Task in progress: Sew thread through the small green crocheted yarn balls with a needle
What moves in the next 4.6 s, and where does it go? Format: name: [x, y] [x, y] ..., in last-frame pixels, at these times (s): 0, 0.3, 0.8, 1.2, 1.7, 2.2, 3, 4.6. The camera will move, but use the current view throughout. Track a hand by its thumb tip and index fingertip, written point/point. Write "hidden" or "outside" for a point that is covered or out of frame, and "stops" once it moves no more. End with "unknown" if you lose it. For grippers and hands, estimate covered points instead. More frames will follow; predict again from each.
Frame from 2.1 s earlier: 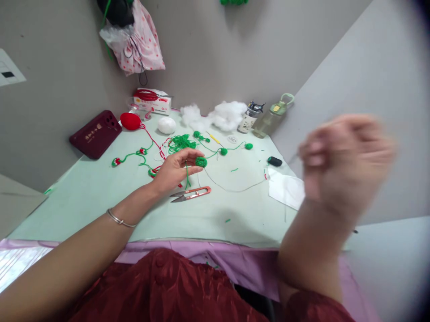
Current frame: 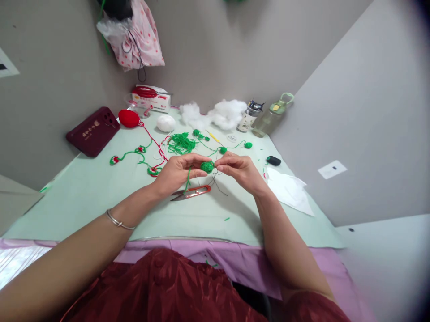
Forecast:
small green crocheted ball: [208, 166] [206, 164] [207, 166] [206, 166] [202, 168] [199, 161] [201, 163] [201, 160]
sewing needle with green thread: [214, 166] [212, 165] [214, 166] [212, 167] [204, 163] [318, 139] [209, 164] [206, 163]
left hand: [210, 176]/[211, 163] [210, 173]/[209, 161] [209, 174]/[211, 162] [210, 173]/[210, 163] [206, 174]/[207, 167] [202, 169]/[202, 158] [204, 170]/[205, 159] [205, 168]/[203, 156]
right hand: [217, 168]/[214, 168] [211, 165]/[213, 167] [217, 169]/[214, 167] [212, 165]/[212, 166] [211, 164]/[206, 168] [333, 128]/[319, 121] [216, 164]/[211, 169] [205, 164]/[209, 165]

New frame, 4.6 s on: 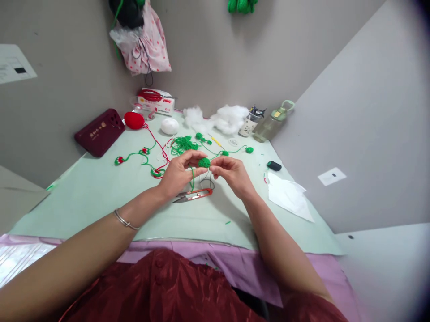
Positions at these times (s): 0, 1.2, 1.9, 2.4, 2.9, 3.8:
small green crocheted ball: [204, 163] [201, 173] [193, 160] [194, 160] [198, 163] [200, 166]
sewing needle with green thread: [210, 166] [278, 157] [240, 164] stops
orange-handled thread snips: [193, 196] [193, 196] [193, 195] [216, 168] stops
left hand: [208, 171]/[206, 159] [206, 171]/[205, 172] [196, 154]/[200, 158] [198, 163]/[203, 155] [201, 168]/[207, 156] [203, 172]/[209, 159]
right hand: [209, 167]/[212, 168] [288, 142]/[284, 152] [200, 198]/[196, 190] [219, 168]/[213, 176] [212, 167]/[212, 178] [210, 169]/[215, 178]

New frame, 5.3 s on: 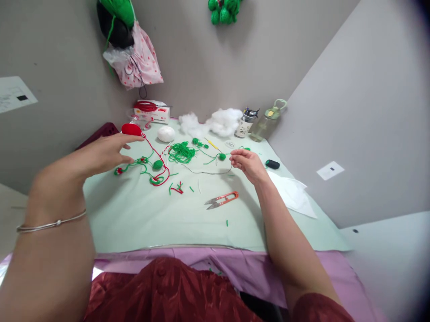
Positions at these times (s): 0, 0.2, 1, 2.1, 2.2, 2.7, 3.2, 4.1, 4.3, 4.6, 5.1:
sewing needle with green thread: [231, 157] [225, 155] [263, 155] [261, 157] [259, 157] [220, 162] [200, 181] [224, 159] [227, 158] [235, 156] [246, 157]
left hand: [136, 152]/[138, 138] [167, 153]/[170, 140] [199, 180]/[196, 184] [190, 157]/[186, 166] [189, 155]/[184, 163] [163, 136]/[163, 136] [183, 160]/[186, 162] [173, 149]/[166, 150] [171, 147]/[162, 146] [179, 155]/[171, 154] [177, 164]/[175, 161]
right hand: [232, 156]/[232, 155] [227, 155]/[225, 154] [272, 138]/[272, 139] [265, 142]/[265, 145] [263, 143]/[262, 145] [223, 162]/[220, 166] [205, 175]/[199, 179] [228, 158]/[227, 163] [231, 157]/[229, 162] [239, 155]/[237, 158] [259, 147]/[263, 149]

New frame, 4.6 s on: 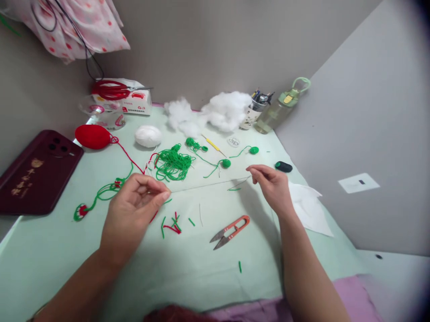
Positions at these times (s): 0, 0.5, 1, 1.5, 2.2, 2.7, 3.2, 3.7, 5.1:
small green crocheted ball: [226, 163] [226, 163] [226, 163] [225, 163] [193, 207] [187, 203] [186, 208] [191, 211] [191, 228]
sewing needle with green thread: [248, 175] [262, 176] [242, 181] [226, 189] [218, 207] [205, 234] [196, 229] [199, 234] [199, 248]
left hand: [169, 192]/[156, 191] [168, 199]/[164, 195] [173, 197]/[177, 199] [191, 224]/[199, 213] [191, 216]/[193, 208] [186, 219]/[183, 204] [187, 226]/[184, 208] [197, 235]/[191, 211] [200, 262]/[187, 236]
right hand: [252, 170]/[247, 171] [279, 159]/[282, 160] [245, 168]/[247, 171] [223, 168]/[221, 171] [199, 207]/[193, 209] [213, 225]/[204, 220] [200, 231]/[196, 230] [201, 233]/[202, 229] [202, 246]/[198, 235]

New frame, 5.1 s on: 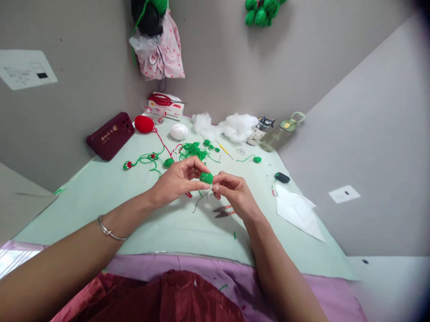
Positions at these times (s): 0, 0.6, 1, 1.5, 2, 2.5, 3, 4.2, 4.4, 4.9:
small green crocheted ball: [206, 178] [206, 181] [204, 184] [208, 186] [204, 186] [207, 179] [204, 177] [205, 168] stops
sewing needle with green thread: [211, 187] [210, 186] [209, 182] [245, 175] [289, 169] [229, 170] [224, 176] [211, 177] stops
left hand: [213, 187]/[206, 175] [212, 191]/[209, 179] [212, 191]/[208, 183] [214, 190]/[210, 187] [210, 183]/[207, 184] [208, 183]/[212, 174] [206, 184]/[205, 174] [206, 172]/[204, 164] stops
right hand: [213, 187]/[210, 184] [212, 185]/[208, 176] [209, 183]/[207, 185] [248, 155]/[252, 162] [300, 157]/[311, 167] [229, 170]/[227, 173] [225, 172]/[225, 178] [212, 180]/[212, 185] [211, 180]/[211, 185] [211, 179]/[208, 180]

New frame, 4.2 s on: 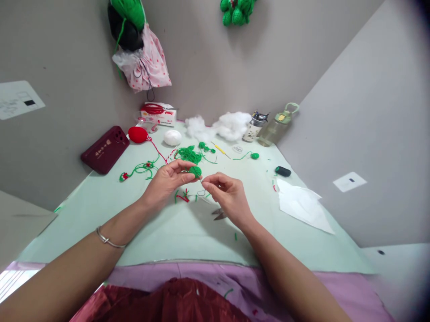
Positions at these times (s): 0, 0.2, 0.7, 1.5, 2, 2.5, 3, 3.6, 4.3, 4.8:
small green crocheted ball: [196, 172] [195, 172] [196, 171] [197, 173] [197, 175] [194, 173] [198, 182] [199, 186] [199, 188] [198, 179]
sewing needle with green thread: [201, 180] [201, 180] [200, 179] [201, 179] [202, 180] [200, 179] [203, 181] [242, 165] [283, 155] [208, 182]
left hand: [197, 175]/[195, 167] [197, 176]/[195, 168] [197, 174]/[194, 168] [196, 174]/[194, 170] [198, 176]/[195, 173] [198, 175]/[193, 170] [205, 186]/[202, 180] [205, 191]/[201, 186] [204, 193]/[202, 186] [200, 181]/[199, 174]
right hand: [202, 183]/[204, 188] [202, 183]/[204, 188] [202, 182]/[200, 183] [202, 181]/[200, 182] [203, 183]/[200, 183] [199, 183]/[202, 182] [203, 181]/[204, 183] [248, 152]/[247, 154] [310, 135]/[311, 138] [212, 185]/[208, 188]

